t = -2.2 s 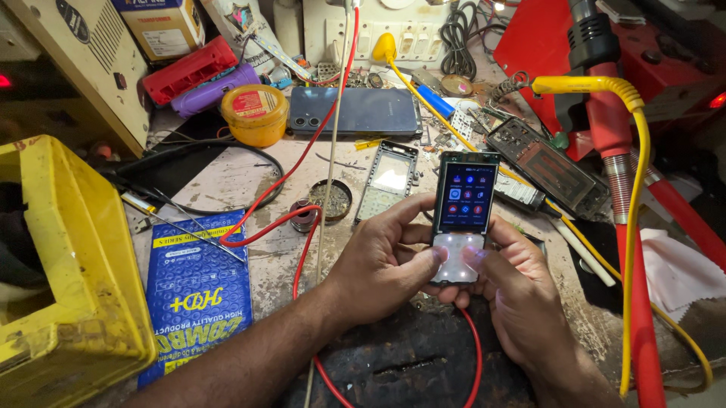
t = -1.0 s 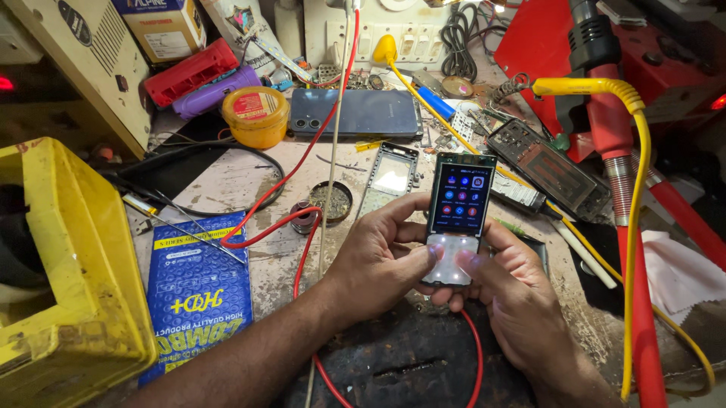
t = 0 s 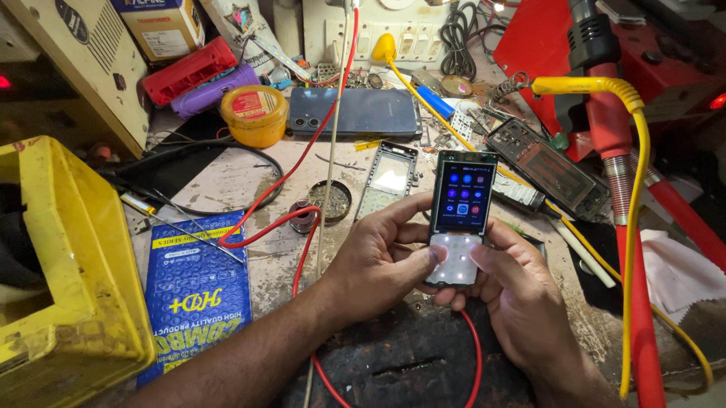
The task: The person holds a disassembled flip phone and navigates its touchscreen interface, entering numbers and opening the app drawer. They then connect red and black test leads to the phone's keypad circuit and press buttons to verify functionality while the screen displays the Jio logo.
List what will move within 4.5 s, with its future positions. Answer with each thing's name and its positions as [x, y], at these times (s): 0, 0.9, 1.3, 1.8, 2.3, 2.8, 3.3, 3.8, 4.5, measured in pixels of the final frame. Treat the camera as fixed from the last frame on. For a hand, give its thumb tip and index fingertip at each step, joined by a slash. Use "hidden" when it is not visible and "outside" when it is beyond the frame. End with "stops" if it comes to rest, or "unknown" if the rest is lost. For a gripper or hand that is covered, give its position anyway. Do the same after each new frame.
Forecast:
left hand: [441, 253]/[451, 200] [430, 252]/[449, 194] [429, 251]/[449, 195] stops

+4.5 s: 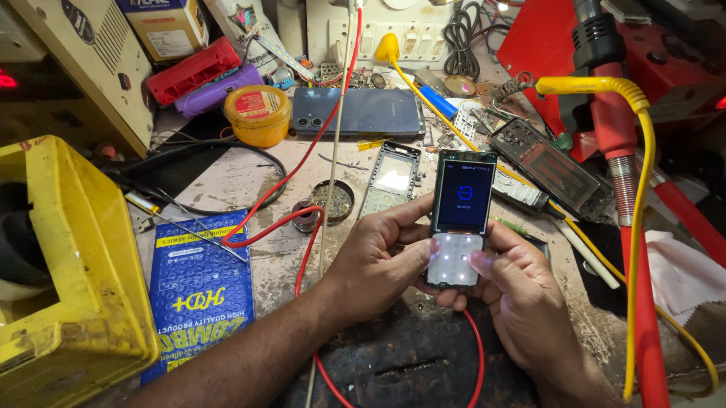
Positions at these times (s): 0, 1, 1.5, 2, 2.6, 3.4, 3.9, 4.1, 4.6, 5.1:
right hand: [478, 251]/[450, 234] [476, 252]/[450, 235] [479, 252]/[452, 234] [480, 251]/[452, 233] [483, 247]/[453, 227] [484, 250]/[455, 223] [479, 264]/[455, 223] [470, 264]/[448, 218] stops

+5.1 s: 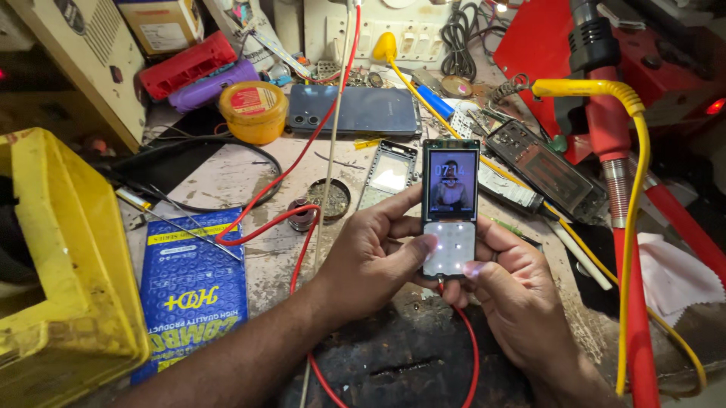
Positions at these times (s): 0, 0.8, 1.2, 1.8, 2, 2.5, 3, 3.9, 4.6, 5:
disassembled keypad phone: [449, 210] [450, 209] [449, 208] [436, 192] [433, 196] [425, 197] [425, 197] [437, 211] [433, 215] [431, 217]
white keypad membrane: [449, 248] [449, 247] [448, 247] [447, 229] [444, 233] [437, 229] [434, 231] [448, 251] [451, 243] [519, 202]
left hand: [432, 241]/[442, 183] [433, 242]/[439, 180] [432, 240]/[437, 180] [425, 221]/[417, 182] [435, 231]/[434, 194] [435, 231]/[424, 196] [435, 227]/[420, 200] [443, 243]/[431, 204] [425, 262]/[429, 174] [430, 242]/[435, 190]
right hand: [466, 264]/[447, 219] [469, 265]/[449, 222] [470, 265]/[449, 224] [431, 276]/[452, 231] [437, 279]/[447, 236] [446, 267]/[443, 242] [448, 268]/[448, 245] [462, 265]/[465, 253] [473, 254]/[468, 250] [538, 222]/[543, 217]

